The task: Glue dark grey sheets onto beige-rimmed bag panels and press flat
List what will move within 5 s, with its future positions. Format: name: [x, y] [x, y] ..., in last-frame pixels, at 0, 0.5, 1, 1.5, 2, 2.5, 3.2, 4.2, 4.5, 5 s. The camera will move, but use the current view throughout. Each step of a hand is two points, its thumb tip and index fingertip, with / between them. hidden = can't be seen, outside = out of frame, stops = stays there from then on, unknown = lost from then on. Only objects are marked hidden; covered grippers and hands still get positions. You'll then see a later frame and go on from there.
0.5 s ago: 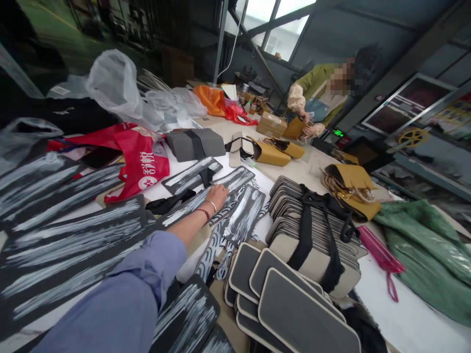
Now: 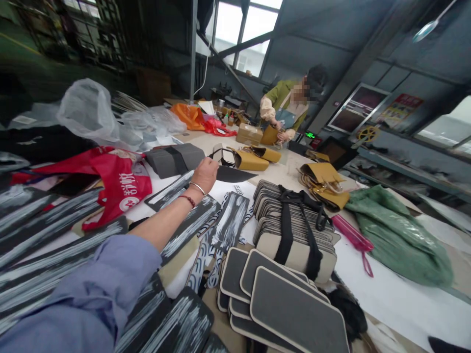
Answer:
dark grey glued sheet: [230, 175] outside hidden outside outside outside outside outside outside outside
left hand: [217, 167]/[218, 169] [377, 341]/[343, 319] unknown

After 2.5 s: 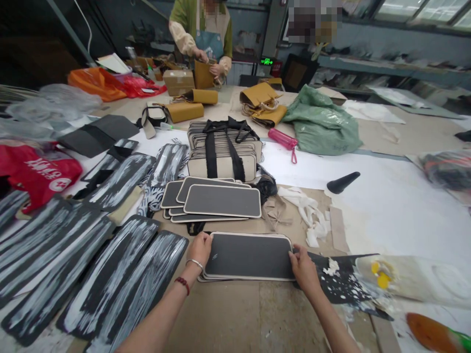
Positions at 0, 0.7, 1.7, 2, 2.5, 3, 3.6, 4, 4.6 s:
left hand: [210, 235]/[210, 243] [205, 244]/[207, 244] [202, 243]/[205, 245] [202, 243]/[204, 246] [217, 265]/[220, 251] [236, 282]/[239, 255] unknown
right hand: [291, 253]/[292, 247] [287, 253]/[289, 251] [284, 253]/[286, 254] [284, 253]/[286, 254] [283, 253]/[285, 254] [284, 253]/[284, 253] [285, 254]/[284, 254] [284, 253]/[284, 254] [242, 256]/[246, 236]

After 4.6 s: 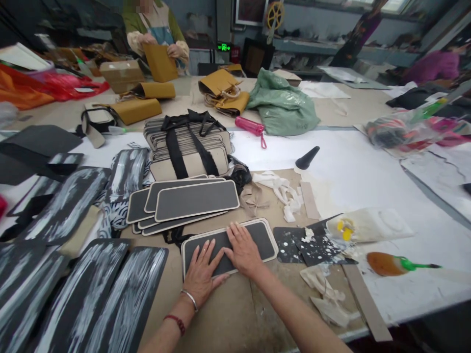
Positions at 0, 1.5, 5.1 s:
dark grey glued sheet: [229, 250] [230, 250] [193, 192]
dark grey glued sheet: [129, 170] [129, 170] [201, 242]
left hand: [225, 275]/[225, 250] [220, 252]/[210, 235] outside/[127, 311]

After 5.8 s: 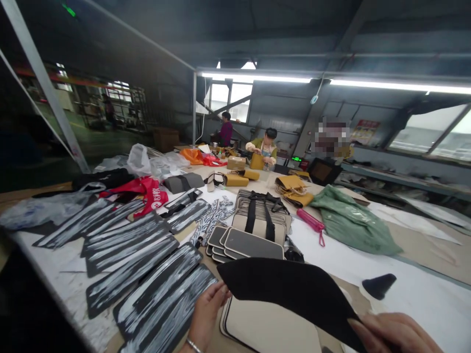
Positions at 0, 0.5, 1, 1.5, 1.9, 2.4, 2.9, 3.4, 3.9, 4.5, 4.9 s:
dark grey glued sheet: [291, 291] [279, 335] [274, 336] [273, 327] [273, 327] [268, 327] [265, 326] [265, 326] [265, 328] [268, 332] [269, 332]
left hand: [228, 286]/[230, 283] [221, 310]/[217, 322] [231, 308]/[229, 318] [231, 303]/[232, 311] [233, 304]/[232, 312] [225, 302]/[226, 311] stops

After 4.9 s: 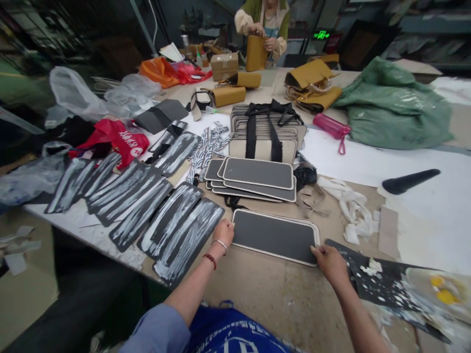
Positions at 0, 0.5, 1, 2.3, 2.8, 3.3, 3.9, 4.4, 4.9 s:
dark grey glued sheet: [274, 236] [268, 234] [271, 235] [272, 238] [242, 216] [259, 226] [266, 237] stops
left hand: [230, 224]/[231, 229] [231, 223]/[231, 229] [230, 223]/[231, 228] [276, 246]/[278, 227] [249, 224]/[249, 210] [273, 240]/[272, 218] [278, 258]/[279, 229] stops

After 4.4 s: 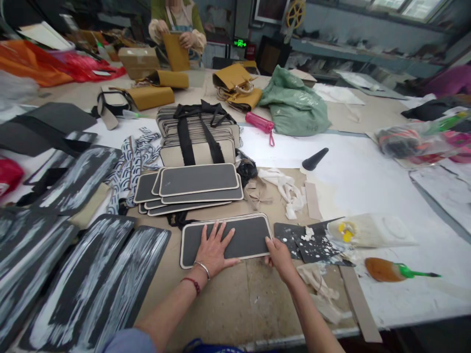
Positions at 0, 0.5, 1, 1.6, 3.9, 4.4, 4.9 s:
dark grey glued sheet: [226, 240] [226, 241] [230, 241] [226, 243] [198, 176] stops
dark grey glued sheet: [80, 179] [80, 179] [80, 179] [80, 179] hidden hidden [65, 161]
left hand: [239, 261]/[234, 231] [238, 262]/[234, 230] [239, 264]/[234, 230] [197, 242]/[189, 225] unknown
right hand: [266, 239]/[267, 249] [265, 237]/[266, 248] [267, 238]/[269, 249] [245, 236]/[248, 218] unknown

